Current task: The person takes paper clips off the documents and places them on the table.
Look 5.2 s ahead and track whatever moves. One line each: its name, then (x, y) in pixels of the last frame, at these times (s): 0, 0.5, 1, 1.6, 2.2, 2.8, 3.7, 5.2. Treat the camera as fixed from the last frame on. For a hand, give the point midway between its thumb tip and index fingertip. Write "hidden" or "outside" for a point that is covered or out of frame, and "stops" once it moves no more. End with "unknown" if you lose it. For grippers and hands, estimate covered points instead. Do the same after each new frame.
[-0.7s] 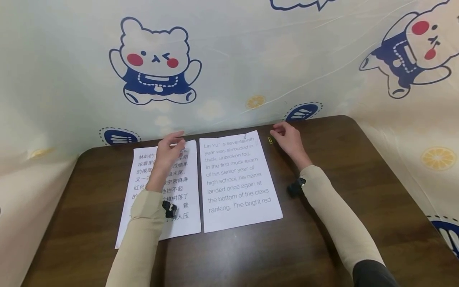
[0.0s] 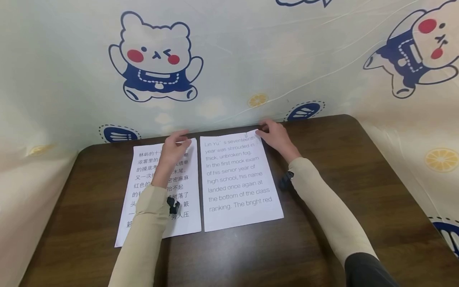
left hand: (181, 134) (189, 134) (196, 137) stops
right hand: (252, 127) (248, 128) (248, 132) (247, 130) (248, 124) (243, 126) (239, 133) (239, 131)

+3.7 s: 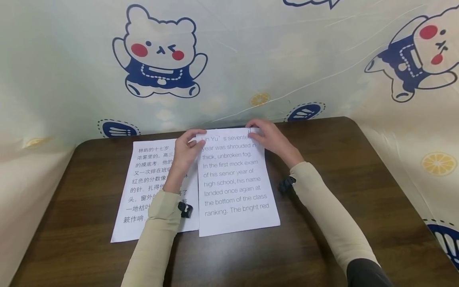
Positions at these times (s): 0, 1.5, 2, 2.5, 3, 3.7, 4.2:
green paper clip: (249, 130) (250, 131) (252, 128) (252, 127) (265, 126) (281, 135) (280, 138)
right hand: (240, 132) (240, 130) (244, 127) (245, 126) (260, 120) (277, 129) (277, 136)

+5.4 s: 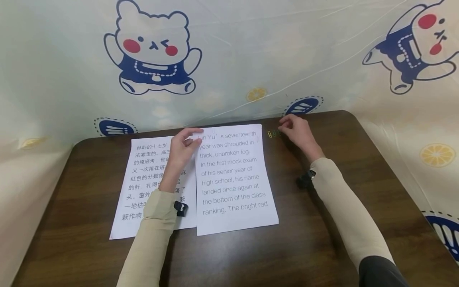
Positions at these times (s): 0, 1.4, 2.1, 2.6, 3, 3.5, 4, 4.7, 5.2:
right hand: (273, 125) (236, 118) (219, 121) (210, 124) (206, 128) (206, 130) (206, 128) (207, 125) (209, 125)

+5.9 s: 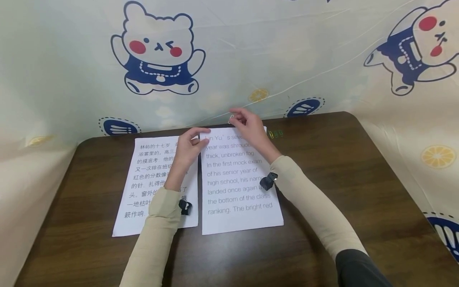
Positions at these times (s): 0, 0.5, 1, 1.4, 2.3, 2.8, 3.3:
white paper clip: (231, 119) (246, 118) (265, 122) (277, 126) (285, 131) stops
right hand: (223, 116) (240, 116) (258, 119) (271, 123) (280, 129) stops

